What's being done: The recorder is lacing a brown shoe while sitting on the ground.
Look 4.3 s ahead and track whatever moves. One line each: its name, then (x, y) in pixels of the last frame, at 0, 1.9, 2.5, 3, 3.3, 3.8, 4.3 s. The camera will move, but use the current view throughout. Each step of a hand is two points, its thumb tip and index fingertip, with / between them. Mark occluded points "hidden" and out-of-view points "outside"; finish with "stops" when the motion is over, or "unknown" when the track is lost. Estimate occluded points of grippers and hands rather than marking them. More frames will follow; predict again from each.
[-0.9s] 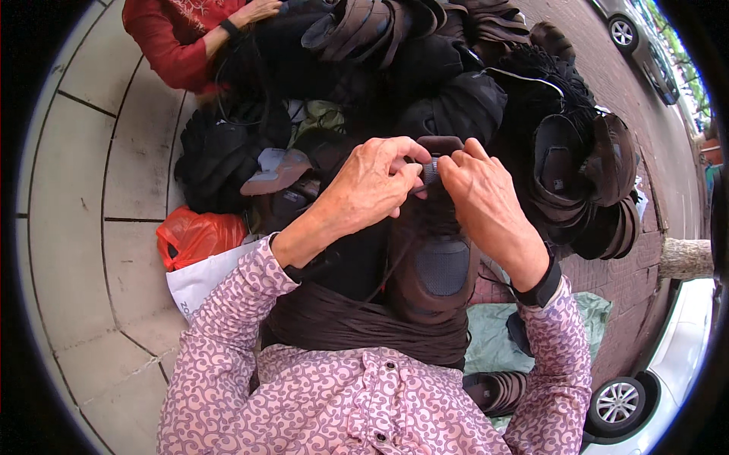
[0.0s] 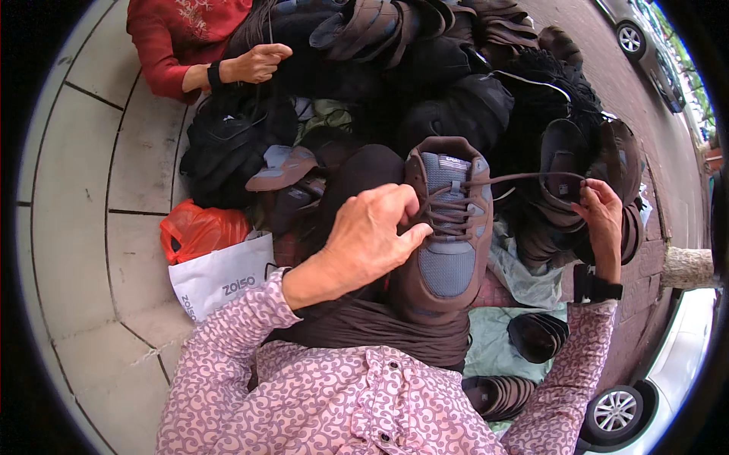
brown shoelace: (458, 200) (435, 210) (432, 214) (432, 214) (421, 219) (420, 211) (408, 211)
left hand: (422, 227)/(410, 210) (316, 185)/(329, 184) (401, 179)/(394, 181) (399, 178)/(388, 181) (407, 175)/(396, 178) (407, 171)/(395, 173) (396, 169)/(386, 172)
right hand: (587, 187)/(581, 185) (485, 184)/(487, 188) (479, 176)/(482, 173) (457, 172)/(459, 162) (433, 177)/(430, 166) (426, 183)/(421, 167) (415, 182)/(411, 170)

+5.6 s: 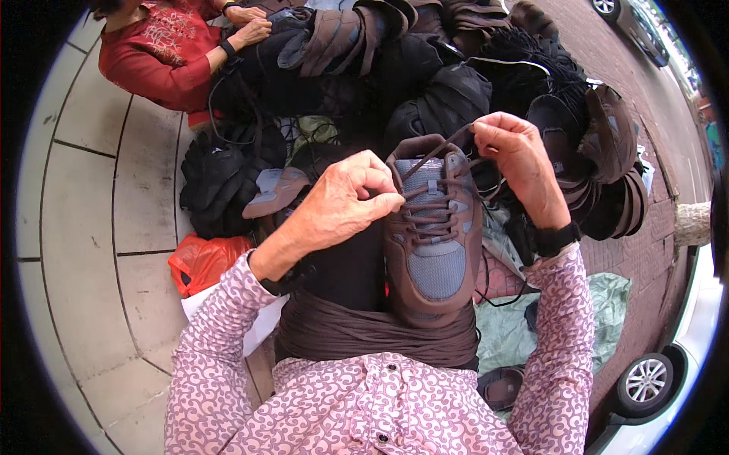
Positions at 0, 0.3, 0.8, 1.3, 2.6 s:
brown shoelace: (428, 193) (435, 190) (441, 197) (428, 219) (414, 189)
left hand: (397, 203)/(390, 202) (386, 200)/(388, 190) (424, 172)/(431, 163) (436, 187)/(443, 176) (259, 130)/(260, 126)
right hand: (479, 125)/(475, 126) (538, 88)/(533, 88) (512, 136)/(505, 135) (467, 187)/(467, 181) (463, 163)/(445, 163)

